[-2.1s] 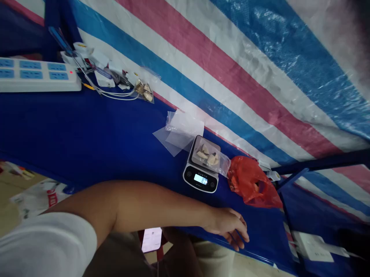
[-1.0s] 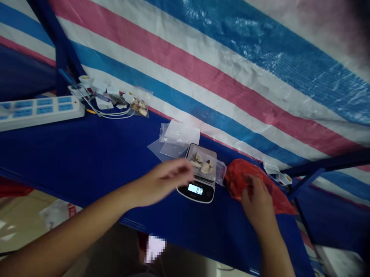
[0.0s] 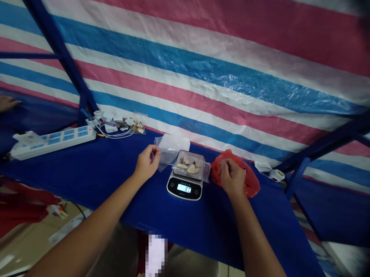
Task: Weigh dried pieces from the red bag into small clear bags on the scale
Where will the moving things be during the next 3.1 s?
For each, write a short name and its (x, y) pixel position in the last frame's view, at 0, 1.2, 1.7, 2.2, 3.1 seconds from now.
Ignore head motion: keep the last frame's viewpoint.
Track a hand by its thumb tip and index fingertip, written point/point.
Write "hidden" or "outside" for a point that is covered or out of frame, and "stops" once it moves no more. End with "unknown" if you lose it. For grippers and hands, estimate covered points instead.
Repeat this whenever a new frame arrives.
red plastic bag: (237, 172) (233, 173) (236, 174) (240, 176) (245, 180)
right hand: (224, 161)/(220, 166) (232, 171)/(225, 162) unknown

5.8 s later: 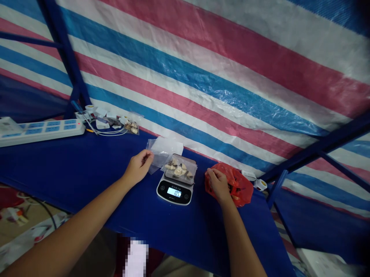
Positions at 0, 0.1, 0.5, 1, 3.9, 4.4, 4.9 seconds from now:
small clear zip bag: (179, 169) (179, 169) (185, 170) (186, 160) (133, 127) stops
left hand: (153, 156)/(152, 158) (153, 156)/(152, 158) (184, 185)/(190, 159) (184, 167)/(191, 154) (133, 263)/(142, 238) outside/(133, 260) unknown
right hand: (207, 168)/(206, 176) (207, 168)/(205, 176) (202, 169)/(195, 172) (213, 169)/(203, 165) (205, 169)/(202, 176) stops

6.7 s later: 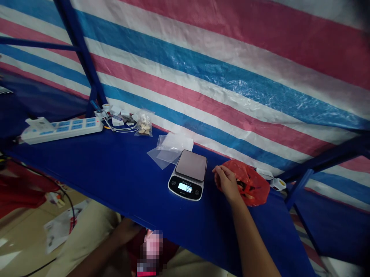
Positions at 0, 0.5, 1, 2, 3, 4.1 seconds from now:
small clear zip bag: hidden hidden hidden (168, 139) (184, 205) (195, 198)
right hand: (215, 166)/(213, 173) (234, 169)/(231, 175) (243, 174)/(240, 174) (233, 169)/(232, 167) (203, 181)/(201, 181) (221, 181)/(215, 182)

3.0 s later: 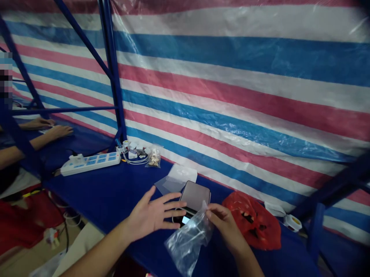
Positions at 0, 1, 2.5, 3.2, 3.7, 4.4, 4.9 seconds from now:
red plastic bag: (252, 220) (252, 220) (244, 217) (248, 218) (247, 218) (244, 218) (242, 216)
small clear zip bag: (188, 240) (198, 232) (195, 242) (195, 245) (196, 243) (196, 242) (200, 255)
handful of dried slices: hidden hidden hidden hidden hidden (259, 212) (249, 221)
left hand: (159, 190)/(185, 199) (213, 229)/(226, 223) (217, 217)/(223, 223) (217, 218)/(223, 223) (217, 215)/(222, 220) (216, 212)/(221, 217) (225, 237)/(231, 237)
right hand: (206, 213)/(204, 214) (222, 213)/(217, 215) (259, 211)/(256, 210) (237, 211)/(241, 203) unknown

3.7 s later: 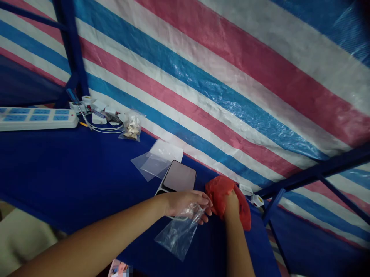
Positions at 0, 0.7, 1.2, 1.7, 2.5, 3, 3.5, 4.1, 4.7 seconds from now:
red plastic bag: (227, 199) (227, 201) (235, 204) stops
small clear zip bag: (180, 232) (180, 229) (184, 244) (180, 251) (189, 231) (181, 238) (181, 238) (184, 232) (184, 228)
handful of dried slices: hidden (241, 195) (238, 208) (228, 205) (220, 196) (217, 192) (214, 192) (208, 192) (217, 191)
left hand: (209, 204)/(210, 206) (208, 199)/(209, 202) (216, 227)/(218, 222) (215, 238)/(215, 232) (200, 236)/(216, 210) (212, 218)/(210, 210) (211, 221)/(212, 212) (213, 204)/(212, 205) (209, 205)/(212, 205)

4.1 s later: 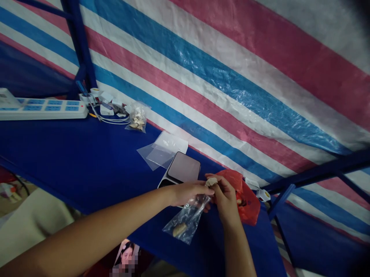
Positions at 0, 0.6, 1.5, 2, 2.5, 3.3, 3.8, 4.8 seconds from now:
red plastic bag: (238, 195) (238, 195) (238, 195) (238, 195) (238, 195) (238, 195) (230, 192) (228, 191)
small clear zip bag: (187, 219) (187, 215) (191, 168) (187, 169) stops
handful of dried slices: (212, 182) (221, 182) (216, 181) (217, 180) (211, 184) (191, 169) stops
left hand: (216, 194)/(215, 195) (211, 194)/(215, 194) (208, 196)/(221, 171) (167, 139)/(166, 143) (174, 144)/(169, 150) (182, 152)/(178, 155) (170, 139)/(168, 145) (170, 140)/(169, 146)
right hand: (211, 180)/(209, 180) (220, 179)/(218, 180) (214, 177)/(216, 183) (215, 182)/(217, 180) (211, 186)/(215, 186) (209, 177)/(209, 174) (242, 199)/(238, 197) (237, 184)/(236, 181)

